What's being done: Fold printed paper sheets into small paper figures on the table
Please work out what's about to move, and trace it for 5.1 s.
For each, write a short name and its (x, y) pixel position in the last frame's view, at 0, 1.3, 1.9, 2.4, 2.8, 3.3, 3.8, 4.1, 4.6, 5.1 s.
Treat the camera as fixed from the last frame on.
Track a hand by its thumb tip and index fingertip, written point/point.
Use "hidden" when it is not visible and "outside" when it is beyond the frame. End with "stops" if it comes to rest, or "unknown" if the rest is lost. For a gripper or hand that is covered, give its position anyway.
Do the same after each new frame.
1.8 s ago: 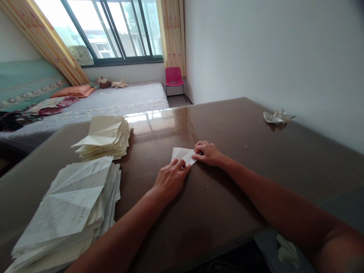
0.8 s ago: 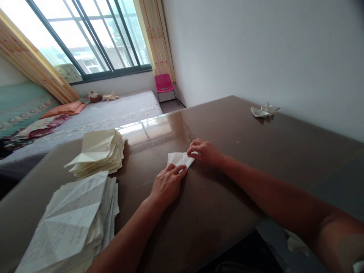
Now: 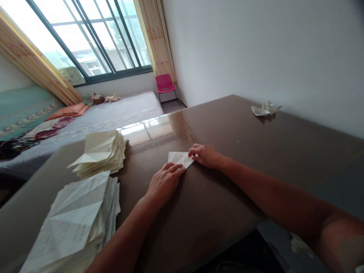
left hand: (179, 176)/(187, 169) (186, 180)/(190, 173) (181, 166)/(179, 170) (180, 166)/(178, 169) (180, 165)/(178, 168) (183, 167)/(184, 164) (193, 182)/(189, 166) (192, 181)/(190, 165) (192, 181)/(193, 165) (193, 178)/(194, 166)
right hand: (192, 158)/(191, 159) (191, 166)/(188, 165) (191, 167)/(190, 167) (192, 169)/(189, 168) (192, 169)/(188, 169) (191, 169)/(188, 170) (194, 168)/(190, 170) (200, 168)/(190, 171) (204, 165)/(195, 171) (197, 157)/(187, 157)

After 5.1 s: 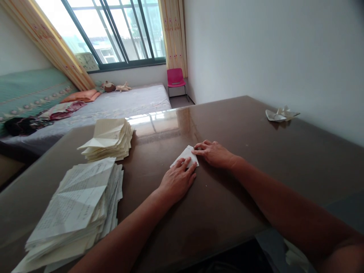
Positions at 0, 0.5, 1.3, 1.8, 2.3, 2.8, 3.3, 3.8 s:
small folded white paper: (187, 157) (187, 158) (188, 156) (189, 158) (193, 168) (188, 170) stops
left hand: (196, 176)/(197, 164) (195, 176)/(198, 165) (195, 175)/(197, 165) (195, 173)/(194, 167) (185, 169)/(187, 170) (181, 169)/(186, 170) (181, 184)/(185, 176) (185, 180)/(183, 176)
right hand: (202, 156)/(191, 154) (193, 153)/(195, 151) (192, 153)/(192, 139) (198, 158)/(197, 157) (203, 148)/(200, 147) (193, 165)/(190, 167) (198, 178)/(191, 169) (197, 173)/(197, 173)

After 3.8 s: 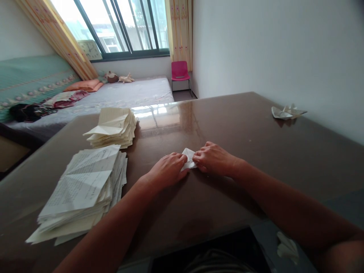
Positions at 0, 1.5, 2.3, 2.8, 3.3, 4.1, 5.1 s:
small folded white paper: (189, 159) (190, 160) (192, 157) (193, 159) (189, 160) (196, 161) (198, 160)
left hand: (187, 170)/(185, 166) (182, 159)/(178, 161) (191, 169)/(193, 162) (187, 171)/(188, 165) (176, 173)/(178, 170) (194, 156)/(196, 151) (196, 155)/(196, 153)
right hand: (199, 164)/(199, 164) (199, 155)/(202, 155) (196, 173)/(189, 157) (202, 175)/(201, 158) (206, 164)/(208, 165) (202, 157)/(204, 157) (202, 156)/(202, 155)

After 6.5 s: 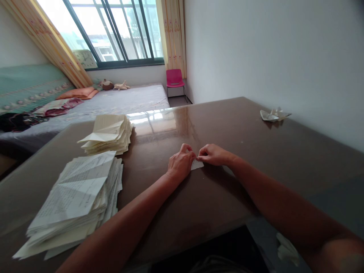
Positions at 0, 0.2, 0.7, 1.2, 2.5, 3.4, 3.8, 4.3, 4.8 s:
small folded white paper: (196, 163) (197, 163) (194, 162) (187, 166) (186, 167) (187, 170) (182, 148) (186, 157) (186, 158)
left hand: (195, 157)/(194, 159) (196, 157)/(195, 160) (194, 169)/(195, 169) (192, 182)/(193, 171) (175, 166)/(174, 169) (175, 164)/(172, 167) (168, 160)/(163, 149) (175, 167)/(173, 164) (175, 170)/(176, 170)
right hand: (198, 160)/(201, 162) (199, 160)/(201, 162) (203, 161)/(205, 165) (184, 159)/(181, 159) (180, 161)/(179, 162) (179, 165)/(179, 165) (197, 150)/(193, 147) (203, 156)/(197, 156) (204, 157)/(197, 155)

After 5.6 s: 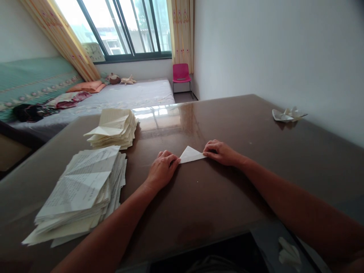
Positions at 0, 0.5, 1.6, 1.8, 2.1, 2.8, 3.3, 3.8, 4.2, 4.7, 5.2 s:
left hand: (179, 160)/(178, 164) (179, 157)/(176, 163) (187, 167)/(194, 160) (188, 167)/(192, 159) (190, 167)/(197, 157) (188, 167)/(192, 158) (180, 166)/(182, 164) (181, 165)/(182, 163) (180, 164)/(182, 164) (186, 163)/(186, 164) (190, 160)/(190, 161)
right hand: (204, 154)/(205, 157) (203, 152)/(207, 155) (202, 153)/(207, 155) (202, 154)/(207, 155) (203, 153)/(207, 154) (211, 164)/(202, 155) (206, 154)/(205, 155) (200, 155)/(207, 155) stops

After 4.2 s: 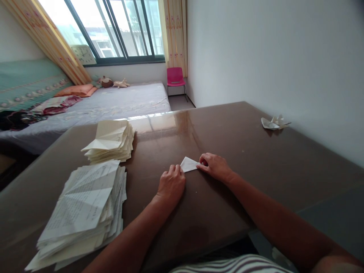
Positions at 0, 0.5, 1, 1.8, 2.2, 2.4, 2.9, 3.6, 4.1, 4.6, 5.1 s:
small folded white paper: (188, 165) (189, 163) (190, 164) (192, 170) (191, 176) (188, 176) (193, 175) (191, 173) (194, 161) stops
left hand: (180, 175)/(181, 174) (185, 175)/(185, 175) (189, 172)/(188, 171) (193, 173)/(191, 166) (194, 172)/(189, 171) (191, 170)/(189, 169) (196, 168)/(195, 170) (192, 165)/(193, 165) (196, 180)/(197, 171) (194, 177)/(196, 172) (183, 164)/(184, 162)
right hand: (198, 166)/(202, 164) (199, 165)/(202, 164) (198, 167)/(199, 165) (197, 170)/(198, 167) (197, 171)/(198, 167) (198, 170)/(198, 168) (198, 168)/(197, 169) (199, 168)/(199, 168) (205, 167)/(208, 169) (192, 164)/(192, 157) (191, 162)/(193, 162)

